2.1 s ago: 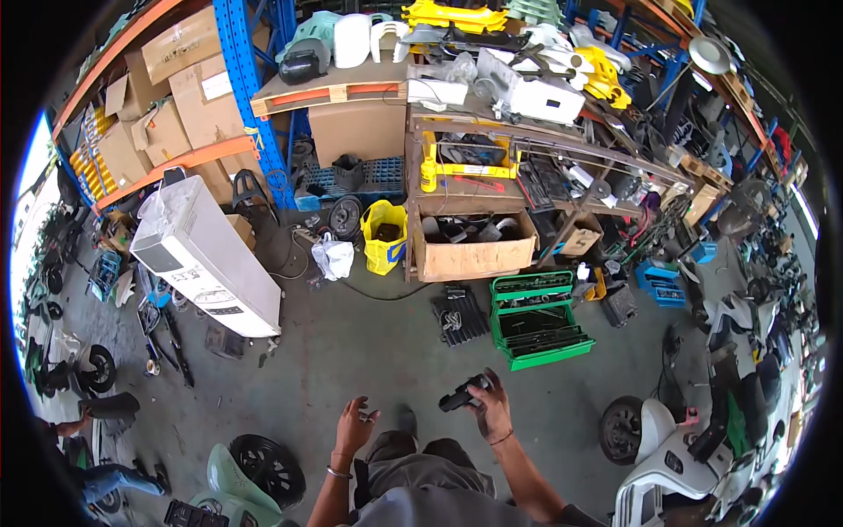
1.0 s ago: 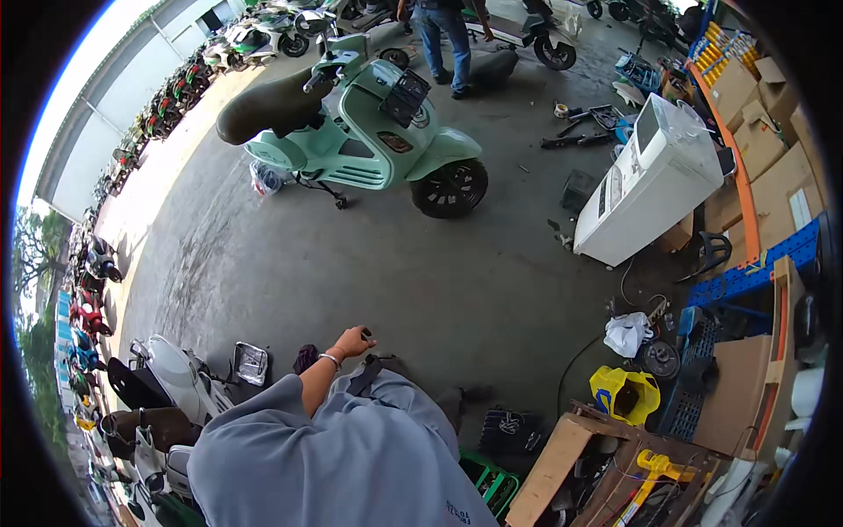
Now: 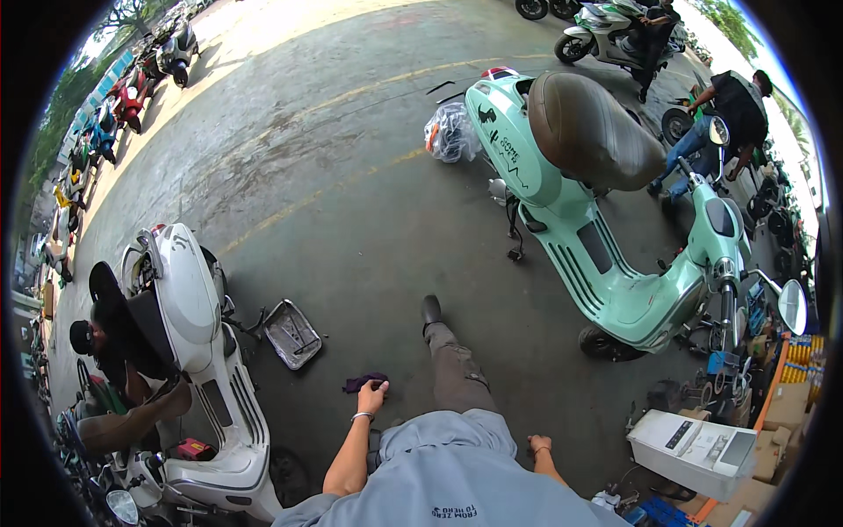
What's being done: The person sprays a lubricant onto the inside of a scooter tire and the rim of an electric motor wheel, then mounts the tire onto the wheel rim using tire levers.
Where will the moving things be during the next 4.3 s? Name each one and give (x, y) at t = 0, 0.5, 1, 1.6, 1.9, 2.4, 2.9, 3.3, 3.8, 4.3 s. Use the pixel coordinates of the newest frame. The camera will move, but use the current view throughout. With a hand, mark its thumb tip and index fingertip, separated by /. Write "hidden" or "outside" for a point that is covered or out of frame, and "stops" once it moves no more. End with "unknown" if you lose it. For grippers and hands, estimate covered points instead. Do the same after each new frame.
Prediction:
clear plastic bag: (452, 133) (452, 133) (452, 133) (452, 133) (452, 133) (446, 128) (428, 136) (438, 122) (429, 137) (428, 121)
left hand: (383, 384)/(379, 386) (321, 281)/(319, 289) (299, 152)/(297, 161) (353, 56)/(350, 60) (406, 50)/(404, 51) (435, 113)/(447, 114) (405, 117)/(406, 121) (410, 111)/(414, 114) (437, 121)/(445, 121) (385, 118)/(395, 125)
right hand: (526, 437)/(529, 437) (444, 160)/(450, 161) (425, 173)/(431, 179) (417, 85)/(422, 92) (424, 113)/(434, 123) (438, 132)/(441, 133) (399, 120)/(399, 123) (443, 130)/(446, 132) (396, 152)/(399, 157) (440, 114)/(451, 116)

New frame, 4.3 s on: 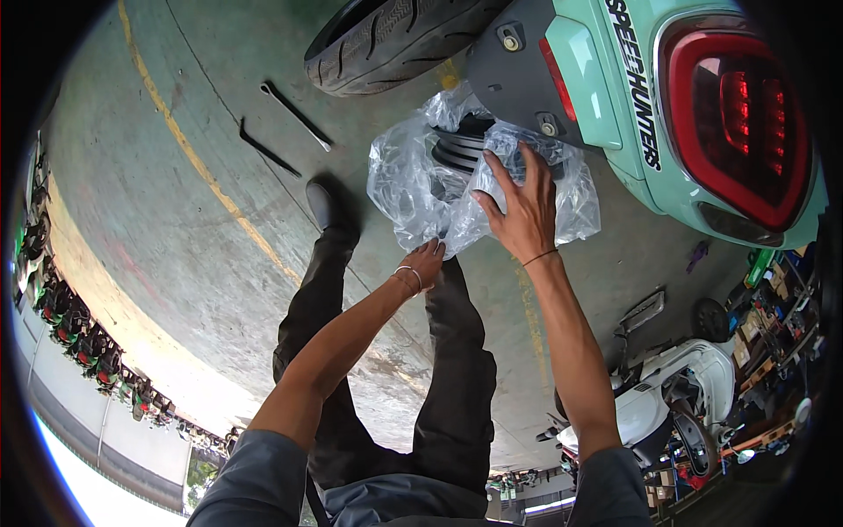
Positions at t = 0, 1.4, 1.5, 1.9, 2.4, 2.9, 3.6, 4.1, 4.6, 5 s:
clear plastic bag: (454, 187) (467, 197) (467, 197) (456, 242) (371, 228) (348, 314) (190, 203) (191, 225) (145, 191) (101, 142)
black hub motor wheel with orange cable: (487, 152) (519, 177) (521, 188) (455, 292) (305, 463) hidden outside outside stops
left hand: (429, 271)/(440, 245) (369, 293)/(364, 278) (364, 296)/(355, 280) (412, 265)/(366, 212) (269, 216)/(265, 205) (325, 439)/(329, 433) (164, 316)/(176, 286) (137, 324)/(163, 326) (84, 304)/(112, 315) (43, 271)/(53, 285)
right hand: (496, 187)/(505, 156) (507, 191)/(501, 182) (511, 202)/(506, 195) (473, 317)/(455, 297) (365, 524)/(326, 510) unknown

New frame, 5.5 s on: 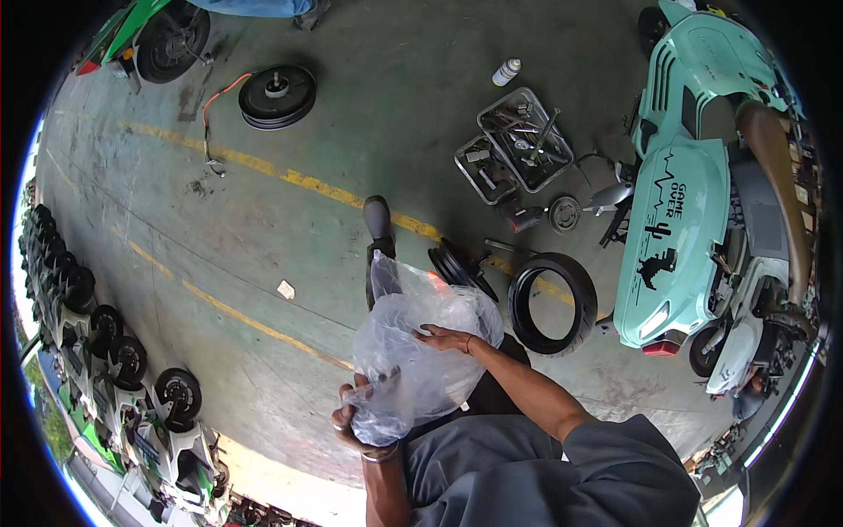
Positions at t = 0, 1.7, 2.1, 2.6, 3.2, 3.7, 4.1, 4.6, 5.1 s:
clear plastic bag: (419, 356) (476, 217) (523, 200) (729, 261) (724, 229) hidden hidden hidden hidden
aerosol spray can: (506, 72) (506, 72) (506, 72) (506, 72) (506, 72) (502, 67) (445, 73) (409, 73) (418, 90)
left hand: (347, 407)/(358, 395) (499, 194)/(525, 177) (547, 186)/(551, 173) (491, 134)/(497, 123) (382, 155)/(382, 149) (283, 125)/(282, 126) (412, 83)/(419, 59) (410, 80)/(414, 58) (416, 100)/(425, 73)
right hand: (412, 335)/(421, 324) (518, 231)/(516, 207) (539, 219)/(554, 211) (732, 253)/(735, 260) (730, 214)/(739, 224) (496, 69)/(529, 62) (437, 72)/(469, 57) (476, 166)/(482, 169) (498, 176)/(502, 173)

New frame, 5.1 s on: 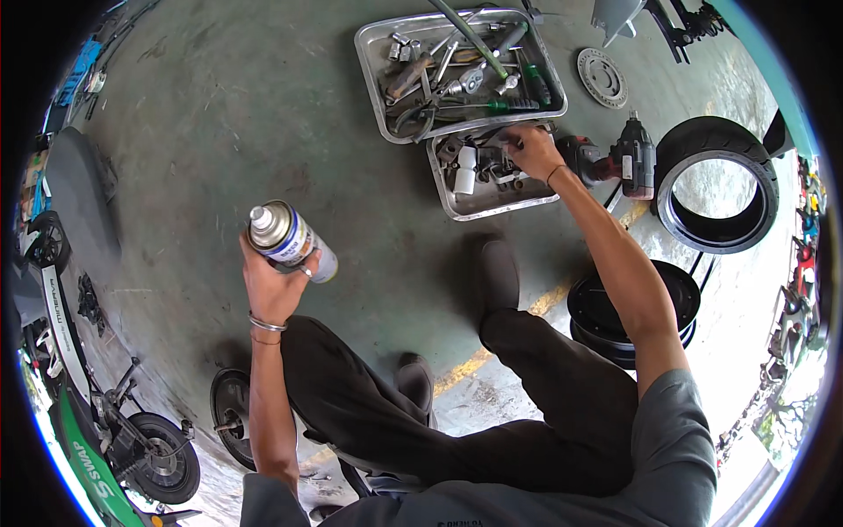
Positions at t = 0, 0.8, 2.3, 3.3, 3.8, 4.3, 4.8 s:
aerosol spray can: (292, 241) (263, 286) (257, 326) (253, 320) (254, 320) (259, 312) (255, 312)
small black valve stem: hidden (386, 188) (213, 350) (225, 325) (228, 321) (226, 320) (226, 315)
left hand: (310, 252)/(259, 219) (276, 287)/(232, 264) (219, 352)/(215, 348) (229, 334)/(223, 334) (230, 331)/(225, 332) (229, 329)/(226, 328) (230, 325)/(230, 321)
right hand: (507, 146)/(503, 135) (390, 186)/(387, 172) (272, 338)/(234, 337) (267, 332)/(228, 328) (268, 332)/(227, 329) (272, 325)/(230, 320) (265, 324)/(229, 319)

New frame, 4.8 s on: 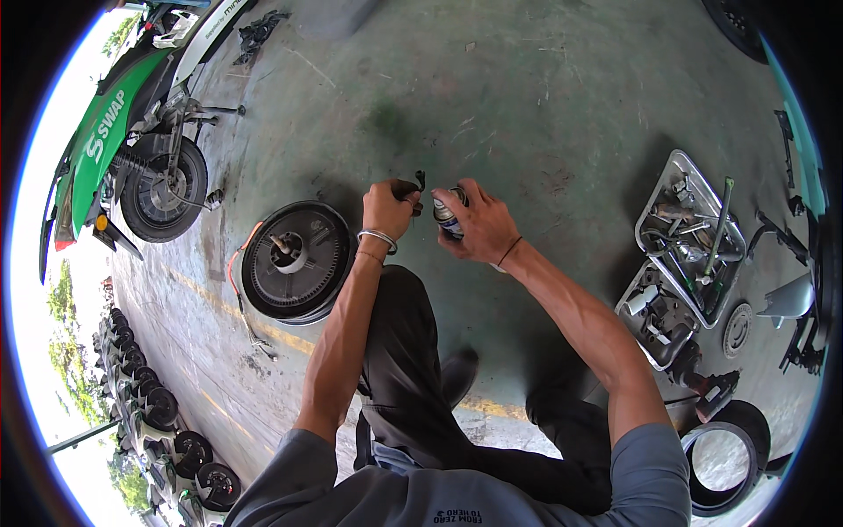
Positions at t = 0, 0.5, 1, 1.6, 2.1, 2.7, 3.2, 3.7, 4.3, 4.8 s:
black hub motor wheel with orange cable: (682, 482) (682, 482) (682, 482) (682, 482) (682, 482) (682, 482) (682, 482) outside (617, 521) (614, 524)
aerosol spray can: (449, 212) (452, 212) (450, 206) (472, 194) (586, 71) (588, 70) (598, 106) stops
small black valve stem: (419, 182) (424, 180) (423, 175) (427, 174) (446, 185) (453, 176) (695, 371) (619, 485) (616, 506) (616, 509)
left hand: (413, 193)/(413, 189) (419, 192)/(418, 191) (407, 174)/(413, 177) (413, 172)/(417, 173) (433, 179)/(436, 182) (439, 170)/(441, 163) (682, 382)/(690, 375) (618, 484)/(631, 481) (622, 493)/(631, 500) (633, 494)/(659, 499)
right hand: (447, 229)/(438, 193) (448, 233)/(442, 191) (448, 228)/(440, 186) (467, 214)/(465, 169) (566, 79)/(589, 52) (575, 84)/(615, 57) (745, 436)/(750, 429) outside (599, 513)/(613, 517) (605, 515)/(616, 519)

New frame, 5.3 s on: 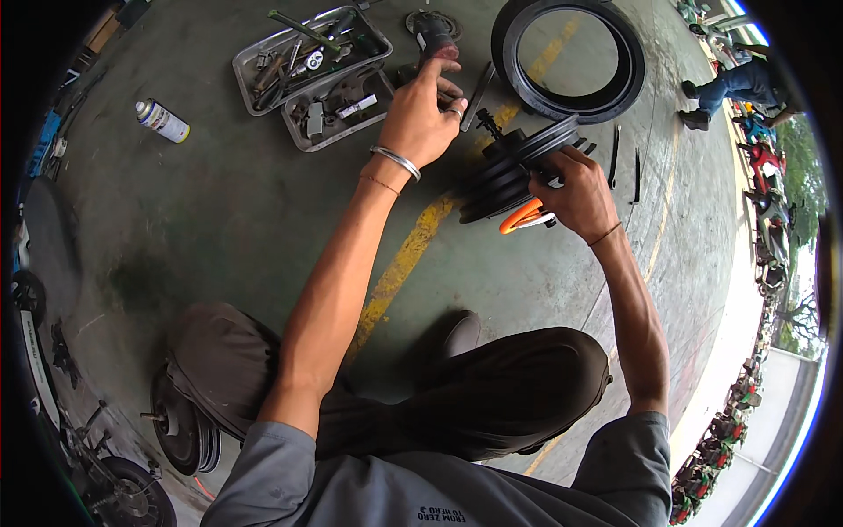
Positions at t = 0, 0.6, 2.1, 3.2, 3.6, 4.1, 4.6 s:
black hub motor wheel with orange cable: (519, 169) (511, 169) (504, 170) (495, 155) (520, 196) (557, 227) (580, 238)
left hand: (464, 103)/(457, 72) (496, 148)/(492, 141) (520, 142)/(516, 150) (516, 157)/(486, 118) (549, 187)/(551, 144) (582, 206)/(593, 175) (593, 219)/(605, 201)
right hand: (539, 180)/(543, 165) (536, 174)/(537, 162) (530, 173)/(530, 135) (519, 140)/(542, 107) (551, 181)/(579, 176) (589, 212)/(624, 213) (592, 249)/(621, 242)

